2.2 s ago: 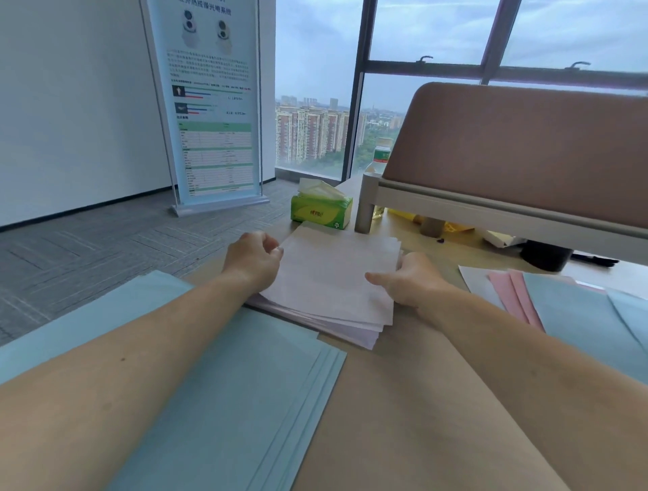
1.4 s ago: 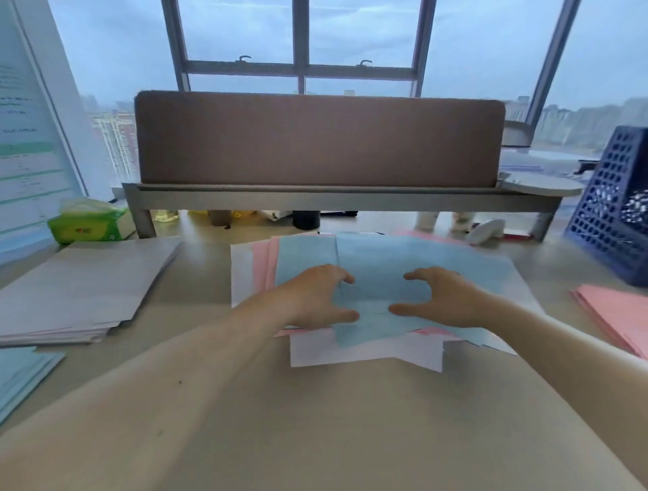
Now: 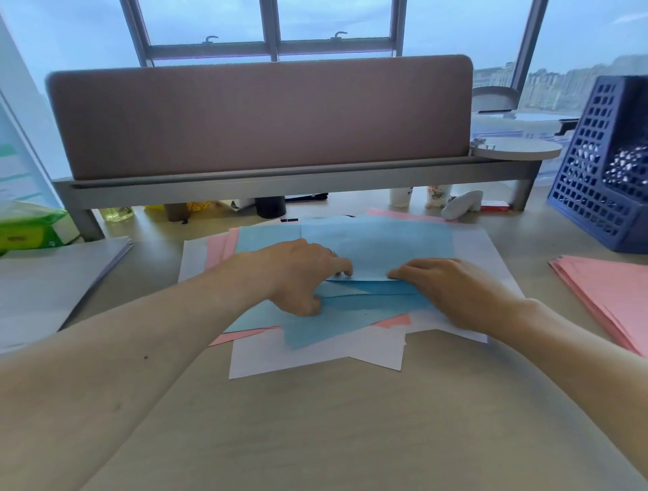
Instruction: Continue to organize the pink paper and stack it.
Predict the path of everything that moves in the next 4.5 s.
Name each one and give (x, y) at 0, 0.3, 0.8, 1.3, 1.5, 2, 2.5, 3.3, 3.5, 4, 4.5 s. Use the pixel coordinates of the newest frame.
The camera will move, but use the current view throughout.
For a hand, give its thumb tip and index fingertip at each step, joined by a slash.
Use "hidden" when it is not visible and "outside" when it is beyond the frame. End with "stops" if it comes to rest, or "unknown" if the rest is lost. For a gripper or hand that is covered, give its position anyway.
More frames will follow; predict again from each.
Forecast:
bunch of blue paper sheets: (370, 258) (358, 256) (305, 266) (307, 273) (305, 272) (306, 270) (300, 268) (352, 271) (363, 272) (354, 274) (353, 278)
left hand: (323, 301)/(349, 271) (323, 264)/(332, 262) (253, 320)/(254, 282) (239, 328)/(258, 286) (239, 327)/(254, 287) (239, 324)/(254, 287) (247, 323)/(252, 289) (303, 353)/(306, 291) (312, 309)/(305, 275) (296, 276)/(276, 249) (295, 271)/(278, 259)
right hand: (423, 288)/(384, 268) (391, 289)/(376, 271) (336, 279)/(336, 286) (337, 320)/(326, 283) (337, 313)/(318, 281) (344, 234)/(354, 261) (331, 242)/(345, 273) (410, 280)/(398, 273) (431, 294)/(417, 279) (409, 308)/(407, 283) (408, 305)/(407, 283)

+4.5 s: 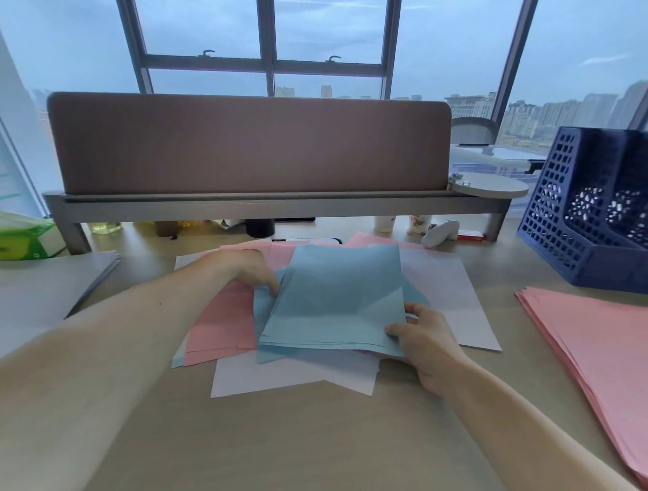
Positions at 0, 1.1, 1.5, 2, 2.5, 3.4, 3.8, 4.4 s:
bunch of blue paper sheets: (336, 300) (328, 300) (320, 305) (253, 320) (53, 310) outside outside outside
left hand: (281, 294)/(265, 282) (240, 313)/(256, 314) (257, 319)/(273, 308) (189, 345)/(206, 332) outside outside outside (266, 332)/(265, 288)
right hand: (386, 331)/(386, 310) (379, 339)/(373, 328) (362, 332)/(360, 329) (299, 337)/(289, 327) (166, 326)/(153, 295) outside outside/(4, 340) (318, 313)/(337, 283)

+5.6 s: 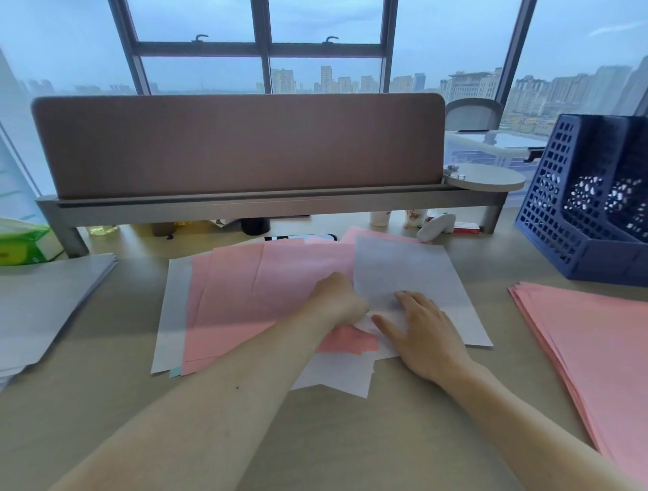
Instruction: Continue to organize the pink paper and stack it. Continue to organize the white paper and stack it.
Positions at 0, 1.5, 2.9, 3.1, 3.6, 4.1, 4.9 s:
single white paper sheet: (413, 283) outside stops
bunch of pink paper sheets: (273, 294) (273, 294) (293, 285) (284, 285) (276, 285) (288, 278) (275, 292)
left hand: (362, 306)/(356, 305) outside (216, 354)/(224, 313) (199, 375)/(227, 308) (205, 354)/(218, 336) (208, 270)/(217, 277) (190, 317)/(190, 292)
right hand: (376, 313)/(395, 288) (81, 302)/(104, 295) (327, 323)/(311, 321) (317, 322)/(298, 322) (302, 330)/(283, 329) (310, 329)/(295, 322) (340, 315)/(357, 301)

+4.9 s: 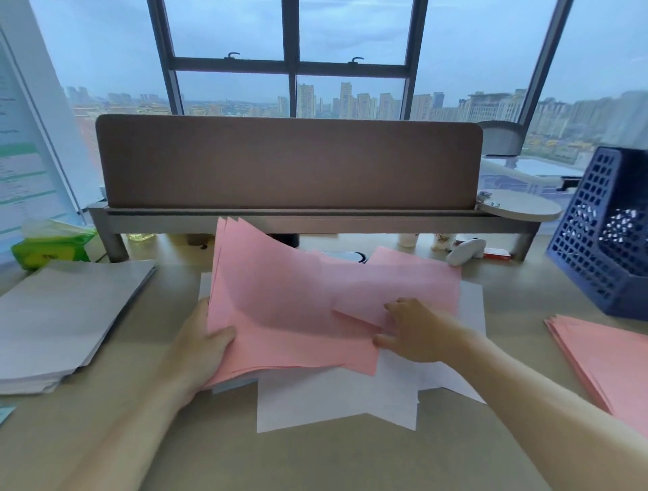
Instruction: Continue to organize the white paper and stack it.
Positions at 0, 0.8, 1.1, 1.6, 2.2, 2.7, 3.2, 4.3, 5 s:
bunch of pink paper sheets: (309, 309) (315, 305) (324, 305) (346, 296) (316, 316) (335, 288) (358, 254) outside (562, 372)
left hand: (231, 329)/(232, 305) (248, 324)/(259, 304) (256, 326)/(268, 305) (294, 320)/(299, 308) (257, 327)/(270, 306) (289, 316)/(291, 279) (324, 253)/(295, 222) (633, 397)/(615, 401) (374, 330)/(351, 296)
right hand: (375, 337)/(390, 324) (373, 317)/(383, 313) (397, 324)/(388, 315) (339, 353)/(347, 343) (391, 298)/(378, 293) (386, 263)/(379, 263) (385, 256)/(400, 230) outside (430, 340)/(433, 311)

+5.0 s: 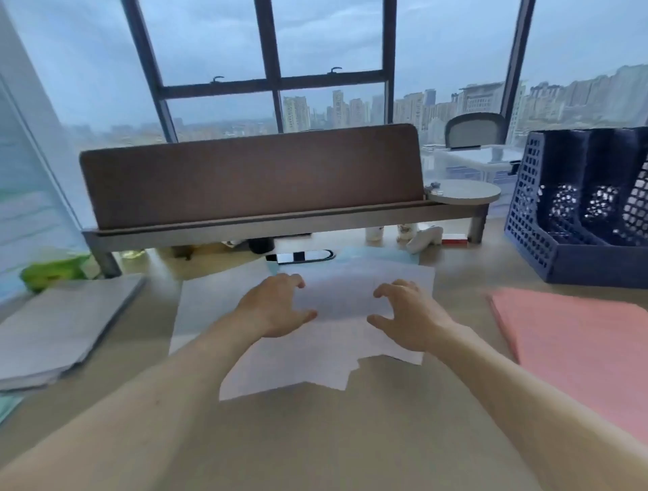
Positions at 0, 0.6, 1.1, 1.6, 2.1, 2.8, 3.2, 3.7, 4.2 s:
bunch of white paper sheets: (334, 324) (289, 315) (288, 320) (292, 318) (305, 311) (321, 310) (334, 311) (349, 310) (348, 307)
left hand: (320, 310)/(304, 284) (268, 368)/(259, 315) (233, 373)/(221, 316) (209, 353)/(234, 331) (250, 341)/(259, 317) (253, 367)/(278, 337) (290, 286)/(288, 296) (298, 332)/(297, 329) (294, 276)/(276, 287)
right hand: (368, 313)/(374, 290) (273, 379)/(300, 314) (286, 347)/(297, 335) (278, 367)/(294, 329) (314, 349)/(293, 339) (306, 375)/(312, 332) (354, 302)/(342, 298) (385, 333)/(365, 328) (380, 334)/(367, 330)

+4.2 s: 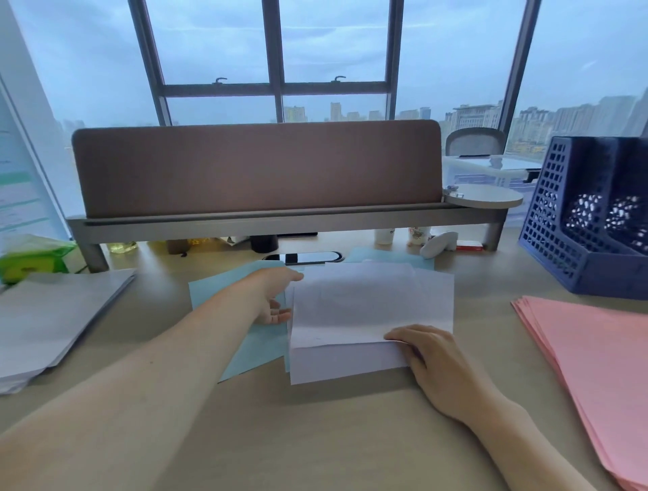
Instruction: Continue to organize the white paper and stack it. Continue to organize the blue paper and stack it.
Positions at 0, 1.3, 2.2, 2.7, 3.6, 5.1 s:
bunch of white paper sheets: (364, 312) (307, 288) (195, 263) outside outside (47, 320)
few loose blue paper sheets: (253, 344) (253, 344) (253, 344) (253, 344) (253, 344) (363, 333)
left hand: (305, 276)/(283, 288) (272, 297)/(277, 289) (206, 301)/(192, 269) outside outside (316, 322)/(285, 292)
right hand: (403, 343)/(387, 339) (355, 273)/(360, 267) (285, 272)/(292, 255) (79, 282)/(81, 282) (27, 315)/(53, 312) (382, 315)/(410, 298)

